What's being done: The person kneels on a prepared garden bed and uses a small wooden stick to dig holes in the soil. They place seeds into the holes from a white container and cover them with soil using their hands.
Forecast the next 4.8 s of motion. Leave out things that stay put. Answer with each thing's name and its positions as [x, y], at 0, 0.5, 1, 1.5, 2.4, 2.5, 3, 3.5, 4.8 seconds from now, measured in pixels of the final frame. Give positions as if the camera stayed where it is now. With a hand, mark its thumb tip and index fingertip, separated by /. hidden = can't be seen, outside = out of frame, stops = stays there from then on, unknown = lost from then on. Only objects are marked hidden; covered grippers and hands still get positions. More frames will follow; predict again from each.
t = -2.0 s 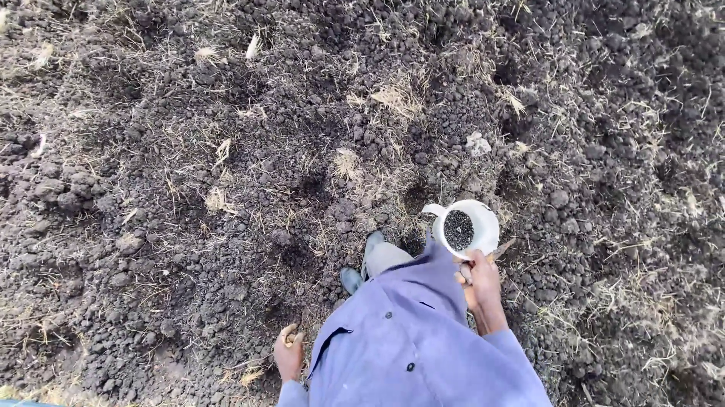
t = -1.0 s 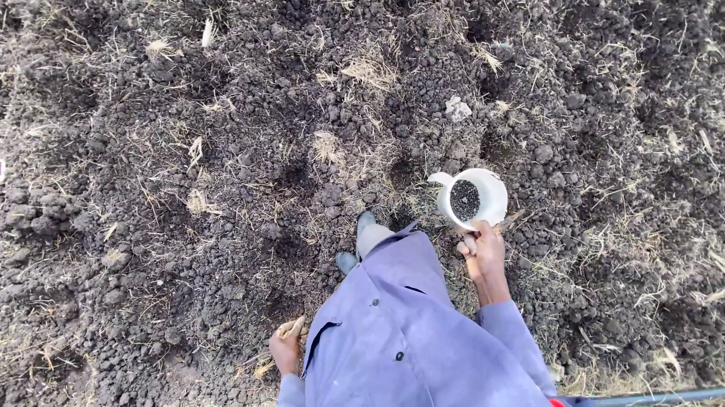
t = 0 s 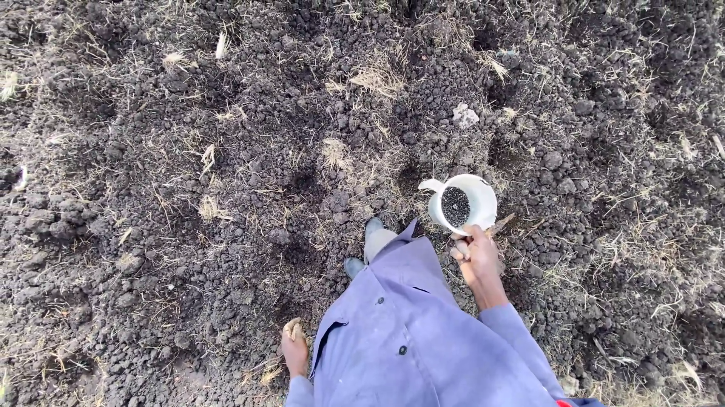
white plastic jug of seeds: [464, 205] [447, 205] [447, 203] [462, 208] [477, 212] [475, 211] [477, 210] [473, 210] [468, 207]
small wooden stick: [496, 227] [480, 225] [481, 223] [494, 231] [509, 235] [507, 235] [509, 235] [505, 233] [500, 231]
left hand: [298, 327]/[300, 318] [298, 319]/[304, 324] [303, 335]/[293, 325] [307, 330]/[301, 320] [304, 340]/[302, 325] [305, 342]/[301, 326] [308, 340]/[301, 326] [306, 340]/[301, 326] [306, 333]/[303, 322]
right hand: [462, 228]/[461, 230] [448, 229]/[445, 231] [449, 226]/[447, 229] [461, 232]/[458, 236] [474, 235]/[473, 238] [474, 236]/[471, 237] [475, 234]/[474, 235] [471, 234]/[471, 236] [465, 232]/[465, 233]

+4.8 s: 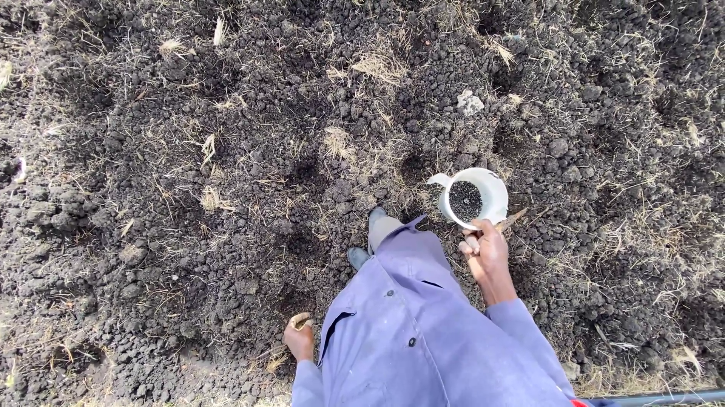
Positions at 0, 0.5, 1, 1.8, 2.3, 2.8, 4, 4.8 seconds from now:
white plastic jug of seeds: [476, 198] [486, 194] [478, 139] outside outside [462, 10] [399, 44] [374, 38]
small wooden stick: [509, 222] [519, 219] [509, 149] outside outside outside [408, 36] [386, 34]
left hand: [311, 324]/[307, 313] [309, 310]/[304, 308] [313, 255]/[311, 259] [322, 142]/[325, 146] [323, 125]/[323, 125] [309, 98]/[308, 108] [353, 73]/[352, 84] [371, 83]/[372, 87]
right hand: [473, 223]/[473, 224] [482, 218]/[482, 220] [475, 154]/[478, 153] outside outside outside/[457, 3] [397, 41]/[400, 43] [376, 33]/[378, 34]

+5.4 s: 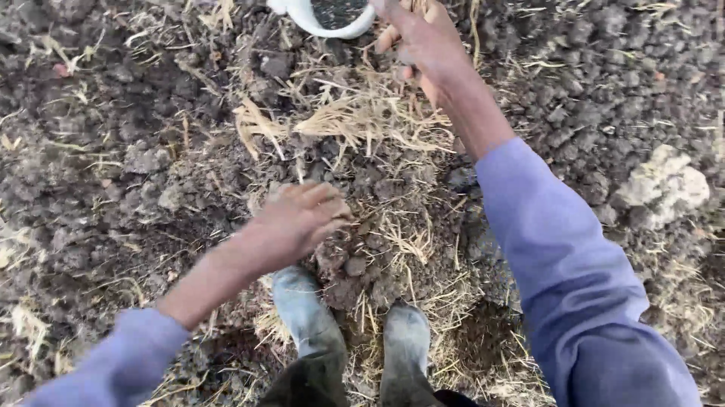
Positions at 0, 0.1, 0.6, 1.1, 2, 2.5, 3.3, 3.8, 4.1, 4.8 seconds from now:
small wooden stick: [421, 11] [452, 29] [524, 233] [528, 232] [499, 189] [553, 212] [487, 189] [489, 217] [490, 238] [501, 226]
left hand: [340, 234]/[350, 210] [336, 228]/[350, 202] [464, 208]/[489, 213] [461, 180]/[503, 172] [469, 222]/[478, 205] [483, 234]/[495, 210] [461, 211]/[473, 195] [475, 246]/[484, 243] [461, 209]/[486, 194] [462, 222]/[477, 203]
right hand: [373, 2]/outside [409, 30]/[419, 12] [491, 242]/[515, 230] [493, 235]/[509, 227] [489, 186]/[493, 177] [535, 217]/[540, 228] [483, 217]/[482, 225] [516, 204]/[516, 206] [500, 254]/[495, 256] [517, 236]/[516, 248]

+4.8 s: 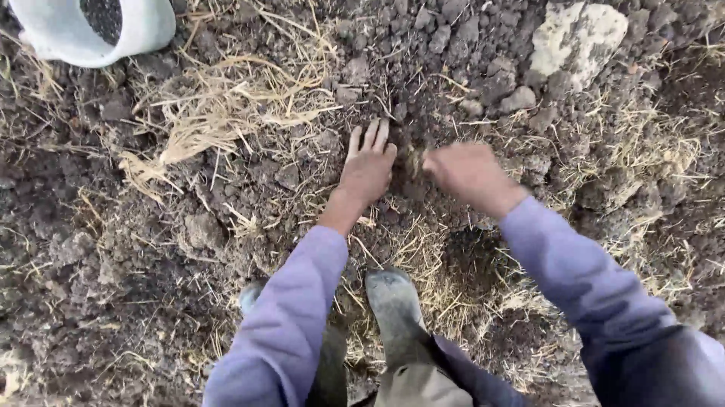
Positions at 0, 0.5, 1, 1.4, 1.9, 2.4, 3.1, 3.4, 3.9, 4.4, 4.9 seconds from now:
small wooden stick: [419, 162] [424, 157] [430, 144] [428, 139] [425, 131] [411, 157] [442, 96] [433, 121] [419, 134] [405, 147] [411, 151]
left hand: [383, 173]/[391, 148] [394, 147]/[406, 127] [405, 164]/[408, 135] [412, 182]/[418, 158] [402, 188]/[402, 162] [388, 182]/[390, 163] [415, 157]/[412, 129] [414, 187]/[413, 184] [406, 163]/[400, 155] [399, 177]/[395, 167] [393, 181]/[390, 162]
right hand: [438, 165]/[443, 177] [434, 170]/[435, 172] [428, 146]/[438, 150] [452, 123]/[467, 128] [435, 135]/[452, 142] [437, 166]/[435, 165] [455, 111]/[460, 108] [443, 152]/[438, 146] [420, 158]/[419, 155] [419, 165]/[421, 163] [430, 158]/[428, 163]

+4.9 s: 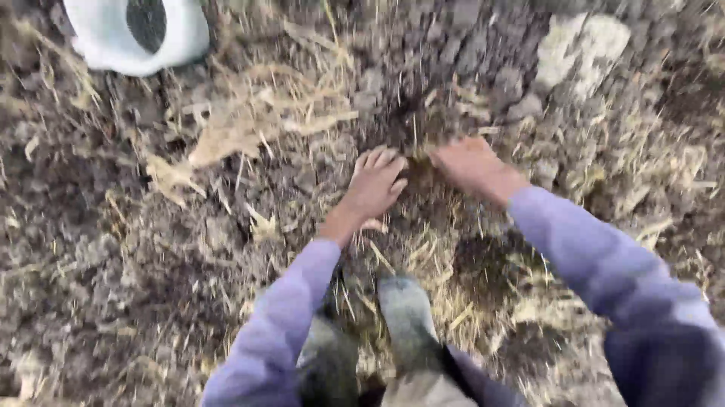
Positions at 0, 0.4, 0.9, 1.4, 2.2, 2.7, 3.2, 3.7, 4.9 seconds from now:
small wooden stick: [424, 156] [422, 139] [397, 218] [380, 243] [303, 246] [185, 317] [165, 325] [141, 349] [190, 318]
left hand: [407, 184]/[404, 166] [377, 206]/[389, 187] [356, 246]/[349, 187] [370, 222]/[359, 234] [241, 264]/[251, 257] [162, 331]/[199, 328] [175, 328]/[167, 324] [218, 317]/[190, 310] [225, 349]/[199, 329]
right hand: [442, 162]/[440, 167] [440, 172]/[436, 157] [413, 227]/[396, 213] [395, 256]/[381, 237] [306, 254]/[321, 220] [195, 318]/[207, 312] [172, 323]/[183, 312] [141, 351]/[156, 326] [185, 315]/[192, 303]

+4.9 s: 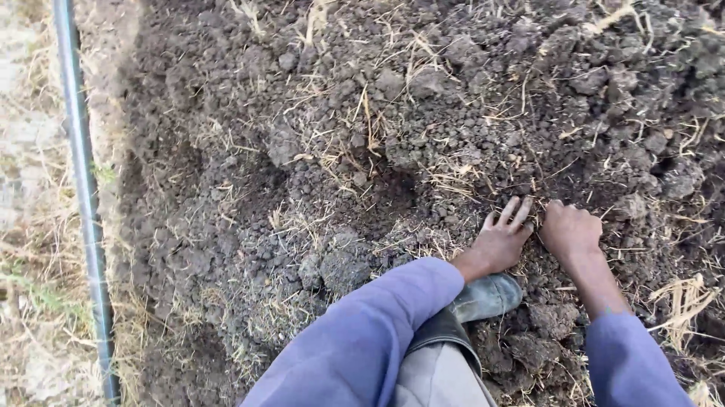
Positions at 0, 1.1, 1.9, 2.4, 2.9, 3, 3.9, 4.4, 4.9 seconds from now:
small wooden stick: [542, 206] [571, 256] [571, 227] [571, 209] [532, 202] [529, 216] [565, 204] [541, 212] hidden
left hand: [505, 248]/[534, 225] [530, 233]/[545, 213] [507, 235]/[513, 224] [525, 215]/[556, 191] [520, 201]/[537, 188] [528, 201]/[551, 183] [524, 225]/[549, 200] [516, 233]/[523, 217] [499, 242]/[509, 237]
right hand: [555, 216]/[556, 221] [564, 286]/[569, 278] [562, 203]/[560, 200] [584, 218]/[579, 228] [546, 226]/[537, 226] [543, 239]/[534, 241] [575, 221]/[573, 222] [548, 222]/[543, 223] [548, 181]/[543, 178]

